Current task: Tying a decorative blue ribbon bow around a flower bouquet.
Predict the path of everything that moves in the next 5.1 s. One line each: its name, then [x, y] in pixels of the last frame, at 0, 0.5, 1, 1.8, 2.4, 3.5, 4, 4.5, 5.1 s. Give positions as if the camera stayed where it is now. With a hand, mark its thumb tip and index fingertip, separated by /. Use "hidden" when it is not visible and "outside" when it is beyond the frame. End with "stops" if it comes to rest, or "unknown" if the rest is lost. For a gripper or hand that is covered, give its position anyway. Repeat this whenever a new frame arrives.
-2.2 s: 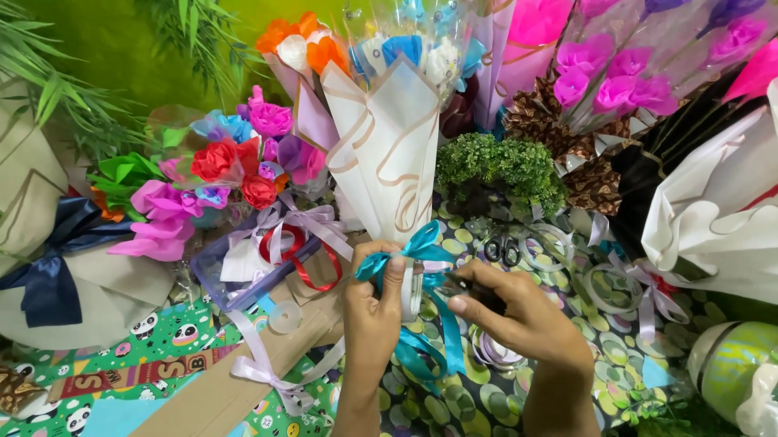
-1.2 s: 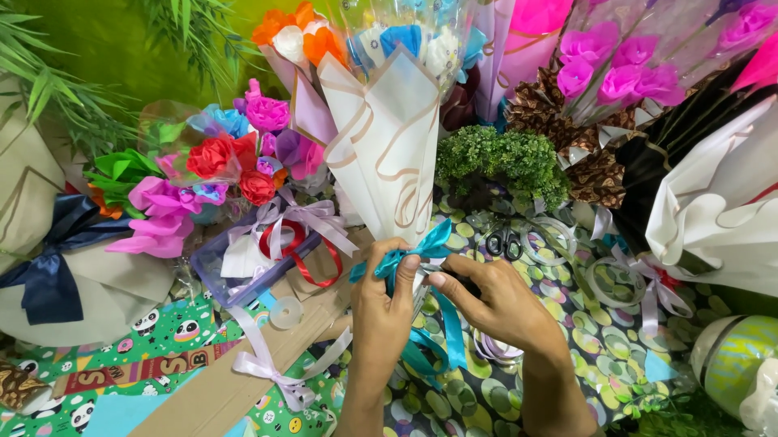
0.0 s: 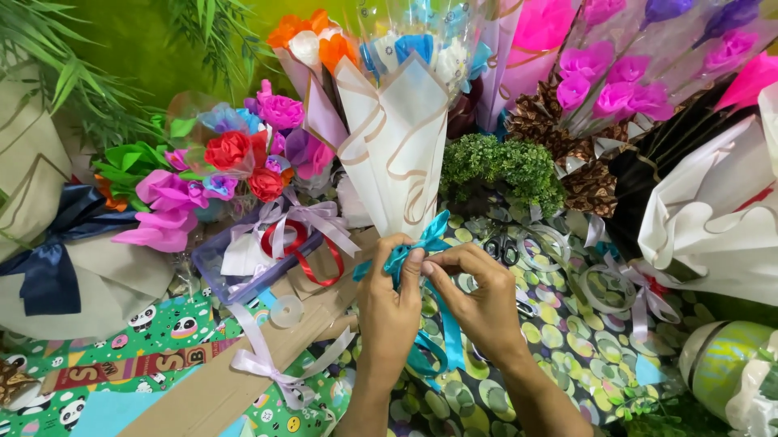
teal satin ribbon bow: [412, 249] [395, 241] [390, 243] [378, 257] [343, 244] [409, 245] [396, 242] [391, 242] [430, 253]
white tape roll: hidden [412, 269] [406, 269] [407, 283] [382, 285] hidden [508, 314] [550, 319] [568, 314]
left hand: [416, 252]/[414, 251] [391, 248]/[390, 246] [383, 254]/[384, 254] [376, 270]/[367, 266] [339, 252]/[344, 256] [408, 254]/[407, 270] [399, 244]/[401, 244] [392, 244]/[390, 241] [428, 256]/[420, 250]
right hand: [424, 267]/[426, 264] [424, 266]/[424, 270] [415, 282]/[417, 282] [430, 268]/[430, 272] [410, 291]/[408, 284] [530, 311]/[547, 297] [494, 291]/[505, 293] [546, 306]/[547, 306] [441, 261]/[433, 233]

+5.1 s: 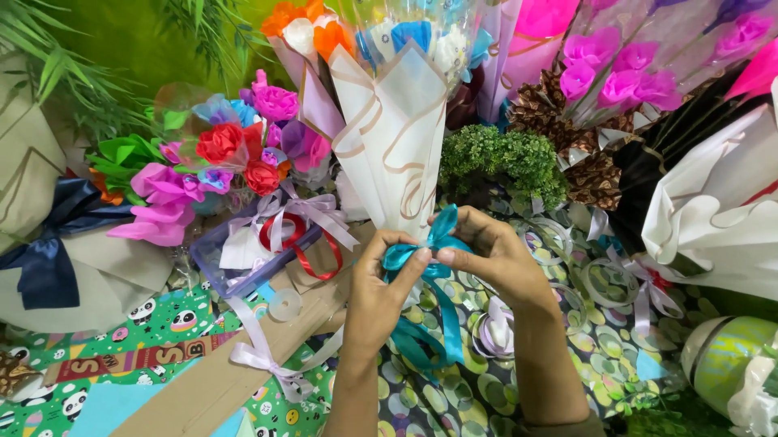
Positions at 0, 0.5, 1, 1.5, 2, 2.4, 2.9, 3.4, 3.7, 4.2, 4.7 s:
teal satin ribbon bow: [428, 248] [453, 224] [445, 220] [533, 231] [499, 244] [453, 253] [441, 244] stops
bouquet in white gold-trimmed wrap: [394, 136] [394, 136] [397, 135] [406, 154] [359, 125] [382, 124] [387, 124] [380, 125] [380, 126] [382, 125] [386, 127]
left hand: [426, 251]/[417, 245] [402, 236]/[354, 209] [433, 249]/[388, 210] [441, 288]/[410, 214] [419, 228]/[360, 175] [425, 242]/[382, 189] [416, 246]/[397, 195] [416, 252]/[395, 197] [413, 247]/[390, 193] [413, 245]/[391, 192] [404, 254]/[395, 195]
right hand: [439, 257]/[431, 227] [459, 228]/[452, 216] [449, 218]/[450, 223] [544, 235]/[552, 193] [513, 242]/[513, 222] [464, 254]/[468, 234] [443, 243]/[448, 226] stops

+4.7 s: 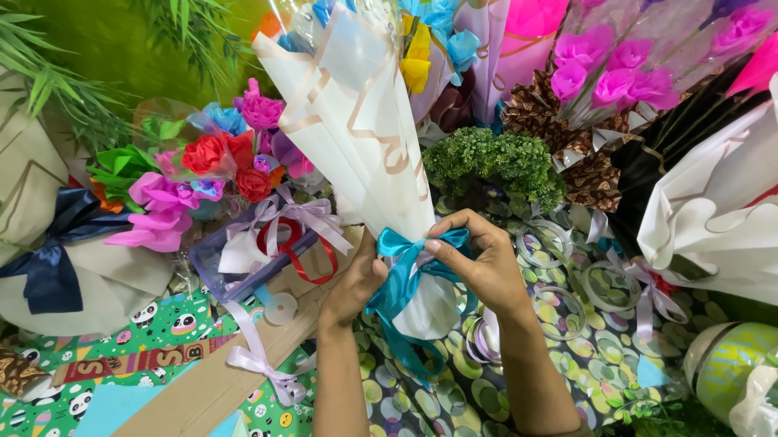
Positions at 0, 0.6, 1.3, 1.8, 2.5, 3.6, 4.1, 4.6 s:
teal satin ribbon bow: [417, 246] [417, 251] [423, 297] [431, 268] [427, 250] [419, 248] stops
bouquet in white gold-trimmed wrap: [362, 131] [360, 137] [344, 137] [357, 136] [374, 139] [371, 140] [375, 137] [381, 137]
left hand: [382, 257]/[379, 198] [379, 241]/[378, 196] [392, 240]/[372, 197] [399, 241]/[372, 194] [406, 278]/[411, 218] [430, 273]/[403, 205] [434, 256]/[407, 207] [434, 260]/[409, 218]
right hand: [417, 247]/[421, 233] [426, 251]/[428, 240] [433, 296]/[431, 286] [444, 278]/[443, 262] [443, 243]/[434, 244] [432, 243]/[427, 239] [429, 240]/[428, 226] [428, 241]/[423, 248]

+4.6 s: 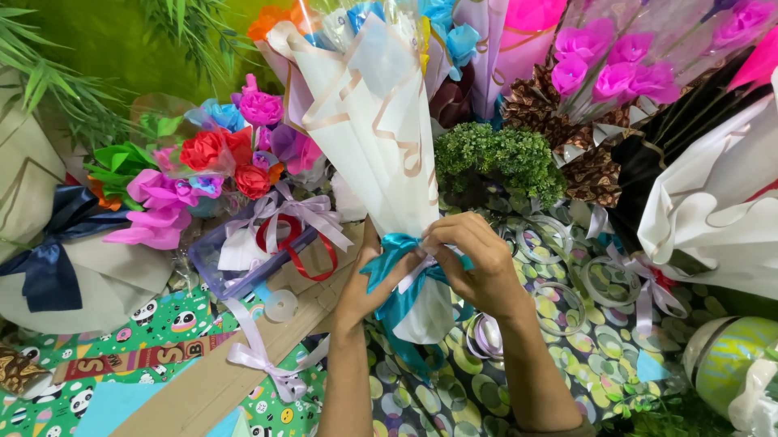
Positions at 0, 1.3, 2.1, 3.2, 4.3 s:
left hand: [433, 257]/[409, 215] [401, 240]/[410, 245] [399, 253]/[404, 249] [425, 294]/[417, 260] [444, 264]/[429, 258]
right hand: [427, 239]/[422, 246] [461, 231]/[462, 212] [457, 250]/[450, 244] [433, 266]/[430, 264] [436, 256]/[436, 253]

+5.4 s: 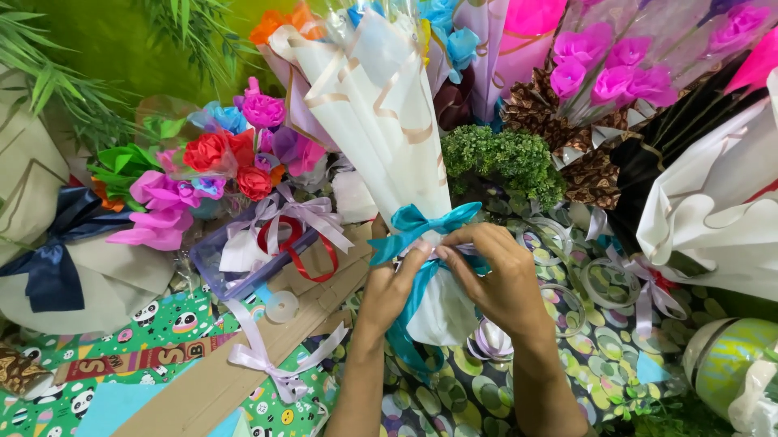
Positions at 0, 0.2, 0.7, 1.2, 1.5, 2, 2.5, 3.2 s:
teal satin ribbon bow: [425, 226] [427, 224] [417, 230] [407, 224] [405, 223] [418, 224] [426, 218] [430, 226]
bouquet in white gold-trimmed wrap: [387, 127] [387, 125] [376, 131] [371, 130] [369, 129] [380, 126] [386, 123] [388, 128]
left hand: [427, 242]/[425, 223] [425, 243]/[411, 213] [429, 236]/[427, 235] [403, 238]/[389, 208] [402, 238]/[389, 213] [436, 270]/[407, 226] [425, 256]/[383, 208] [420, 267]/[413, 229]
right hand: [447, 249]/[442, 244] [441, 249]/[441, 243] [432, 252]/[427, 252] [422, 272]/[417, 273] [449, 286]/[444, 286] [447, 261]/[436, 253] [451, 251]/[442, 247] [451, 251]/[442, 256]

